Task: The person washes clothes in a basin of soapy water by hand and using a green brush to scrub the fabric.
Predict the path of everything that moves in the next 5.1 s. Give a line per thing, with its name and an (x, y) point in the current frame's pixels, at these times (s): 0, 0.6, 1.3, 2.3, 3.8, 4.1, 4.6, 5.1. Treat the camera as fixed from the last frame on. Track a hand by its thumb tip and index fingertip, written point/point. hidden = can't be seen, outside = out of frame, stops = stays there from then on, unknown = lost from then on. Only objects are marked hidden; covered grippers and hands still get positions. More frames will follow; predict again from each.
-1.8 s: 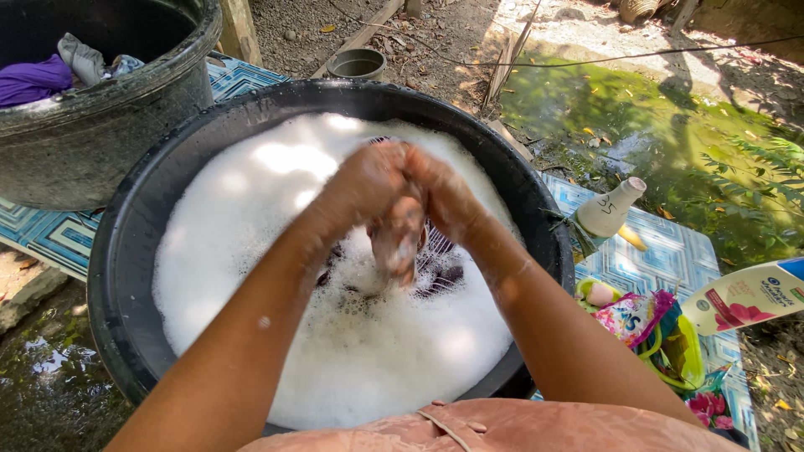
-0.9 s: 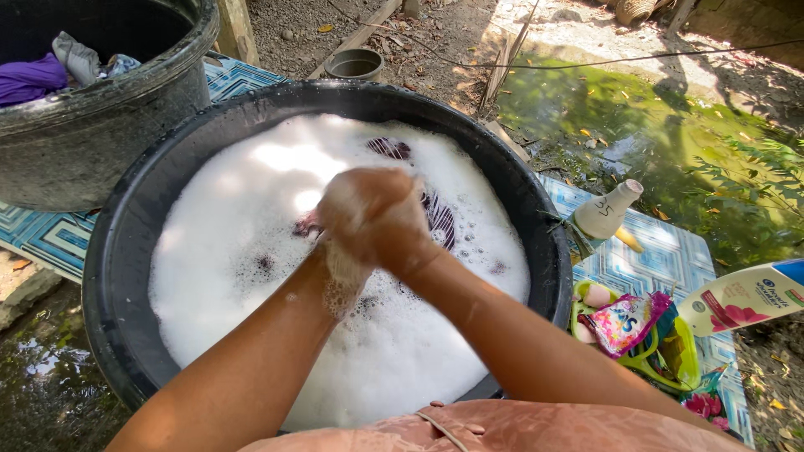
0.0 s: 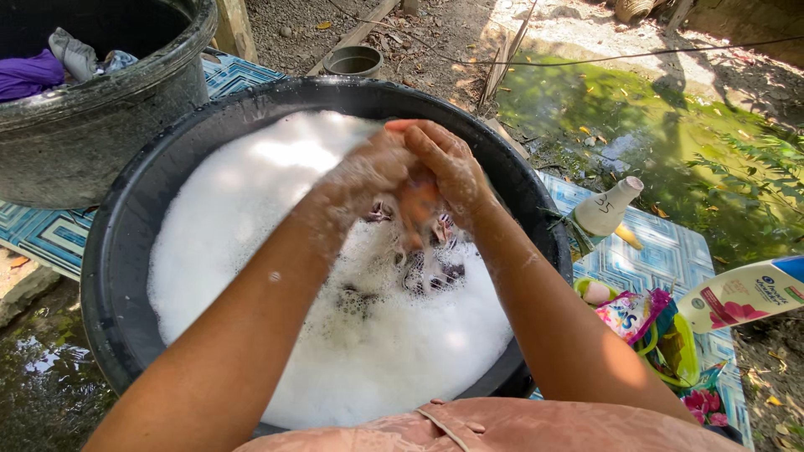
small orange patterned garment: (417, 207) (406, 201) (395, 196) (371, 166) (451, 151) (435, 219) (404, 225) (422, 142)
left hand: (427, 151)/(433, 157) (368, 175)/(390, 164) (373, 138)/(398, 149) (309, 95)/(325, 88) (376, 93)/(396, 121) (403, 152)/(425, 165) (393, 131)/(397, 174) (351, 93)/(383, 112)
right hand: (419, 136)/(401, 138) (354, 174)/(353, 182) (444, 165)/(444, 180) (410, 212)/(400, 198) (561, 86)/(526, 87) (379, 168)/(374, 170) (398, 193)/(399, 201) (528, 81)/(487, 91)

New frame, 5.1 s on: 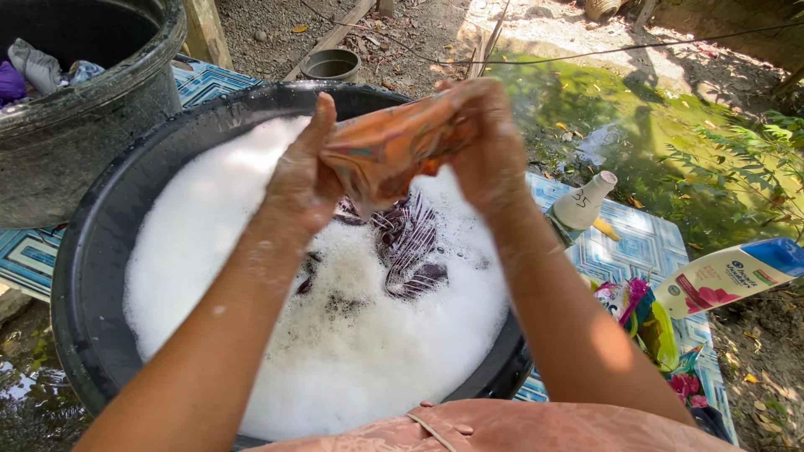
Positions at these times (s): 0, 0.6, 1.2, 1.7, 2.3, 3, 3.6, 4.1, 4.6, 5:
small orange patterned garment: (393, 148) (397, 190) (400, 229) (381, 222) (361, 215) (397, 227) (382, 201) (384, 210) (380, 228) (393, 180)
left hand: (318, 101)/(353, 119) (380, 156)/(400, 179) (402, 140)/(405, 151) (362, 173)/(384, 189) (328, 169)/(347, 185) (367, 238)/(374, 251) (325, 100)/(340, 122) (384, 179)/(397, 187) (365, 148)/(374, 176) (326, 147)/(349, 173)
right hand: (495, 85)/(456, 96) (357, 198)/(368, 203) (391, 164)/(378, 171) (399, 157)/(387, 158) (395, 187)/(385, 173) (372, 219)/(374, 219) (405, 219)/(394, 210) (366, 166)/(370, 168) (379, 191)/(379, 192) (482, 96)/(474, 114)

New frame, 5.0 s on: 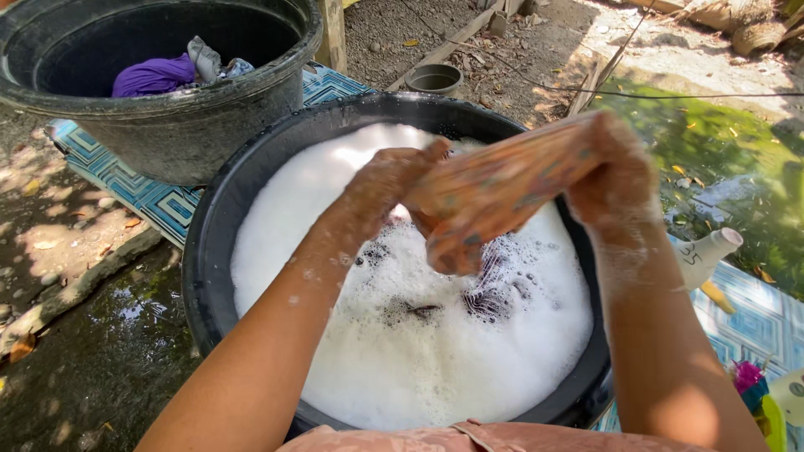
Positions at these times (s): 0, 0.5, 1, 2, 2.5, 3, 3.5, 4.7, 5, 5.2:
small orange patterned garment: (490, 188) (416, 232) (441, 248) (462, 238) (404, 205) (441, 244) (438, 227) hidden hidden (441, 241)
left hand: (438, 150)/(448, 177) (419, 120)/(422, 150) (428, 169)/(449, 196) (406, 279)/(395, 291) (360, 112)/(377, 126) (421, 179)/(444, 191) (399, 157)/(412, 181) (432, 192)/(450, 208) (449, 194)/(459, 221) (415, 182)/(437, 196)
right hand: (593, 120)/(582, 136) (431, 252)/(423, 244) (407, 190)/(411, 173) (447, 267)/(432, 235) (434, 232)/(428, 228) (430, 196)/(431, 195) (472, 202)/(472, 207) (399, 206)/(396, 215) (396, 216)/(402, 239) (464, 183)/(467, 205)

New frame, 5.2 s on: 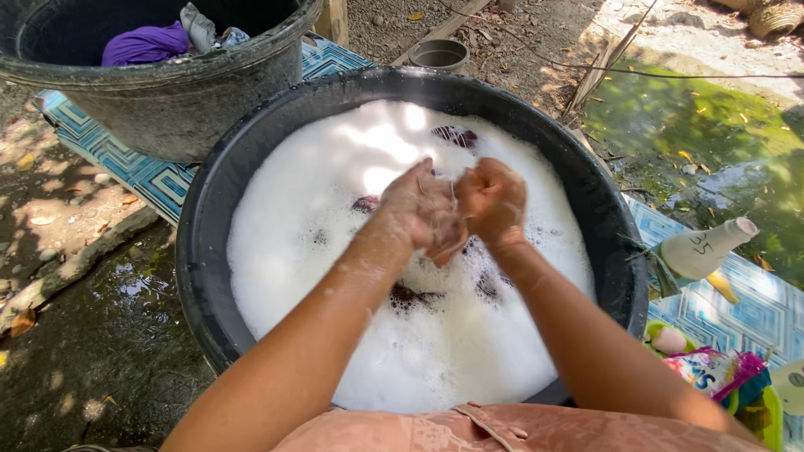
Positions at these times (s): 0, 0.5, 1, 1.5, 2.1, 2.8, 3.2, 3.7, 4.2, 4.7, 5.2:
small orange patterned garment: (446, 226) (458, 219) (424, 165) (419, 172) (407, 209) (329, 4) (226, 27) stops
dark maroon garment: (367, 203) (367, 203) (367, 203) (367, 203) (367, 203) (367, 203) (367, 203) (367, 203) (378, 232) (431, 224) (435, 236)
left hand: (423, 164)/(445, 179) (414, 256)/(396, 261) (404, 96)/(409, 103) (439, 132)/(426, 130) (409, 130)/(404, 159) (331, 183)/(334, 193) (398, 290)/(388, 270) (344, 259)/(327, 237) (336, 167)/(339, 159) (292, 142)/(283, 136) (415, 250)/(402, 243)
right hand: (473, 167)/(475, 190) (433, 243)/(425, 220) (423, 210)/(431, 185) (449, 172)/(434, 171) (390, 224)/(399, 235) (441, 58)/(417, 49) (404, 253)/(405, 261) (451, 248)/(456, 220) (405, 233)/(408, 218) (518, 180)/(497, 181) (479, 197)/(475, 205)

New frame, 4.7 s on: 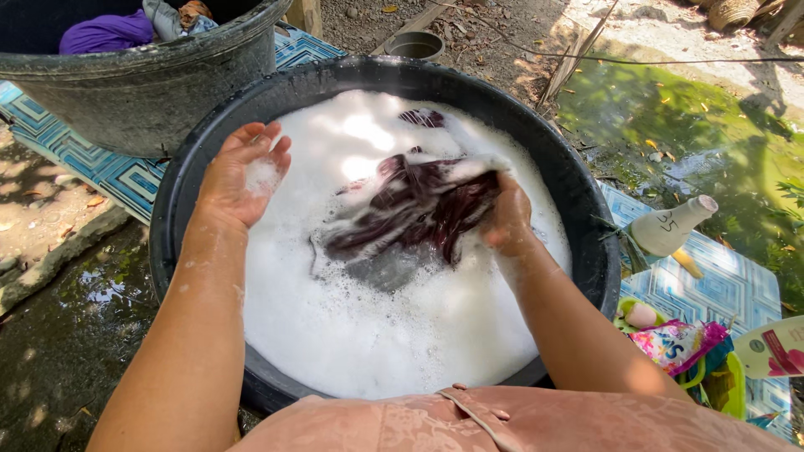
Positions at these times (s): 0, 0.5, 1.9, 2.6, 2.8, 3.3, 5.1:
dark maroon garment: (415, 211) (416, 221) (402, 150) (375, 181) (365, 176) (425, 214) (372, 208)
left hand: (270, 133)/(261, 127) (400, 238)/(387, 233) (299, 66)/(317, 77) (330, 156)/(335, 163) (303, 129)/(338, 146) (528, 206)/(515, 211) (331, 166)/(359, 182)
right hand: (498, 166)/(478, 169) (461, 185)/(458, 193) (534, 27)/(522, 39) (445, 233)/(434, 236) (438, 239)/(443, 234) (441, 183)/(430, 178) (457, 222)/(448, 211)

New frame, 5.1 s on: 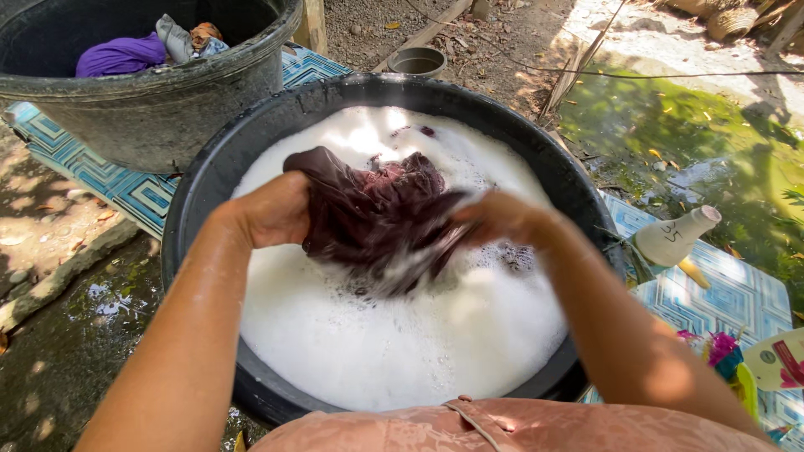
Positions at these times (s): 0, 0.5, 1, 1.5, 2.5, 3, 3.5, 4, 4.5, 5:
dark maroon garment: (377, 220) (418, 194) (423, 123) (431, 122) (398, 180) (404, 186) (399, 189) (398, 186) (393, 205) (392, 197)
left hand: (336, 179)/(364, 194) (397, 197)/(409, 210) (398, 30)/(462, 46) (307, 37)/(386, 58) (335, 147)/(369, 145) (364, 193)/(373, 191) (377, 235)/(375, 225) (399, 199)/(402, 200) (402, 168)/(415, 176) (431, 138)/(457, 145)
right hand: (460, 232)/(451, 220) (484, 202)/(474, 200) (435, 209)/(426, 215) (571, 74)/(559, 80) (431, 286)/(425, 283) (426, 278)/(420, 279) (484, 228)/(496, 206) (509, 209)/(503, 211) (505, 203)/(503, 201) (433, 117)/(428, 119)

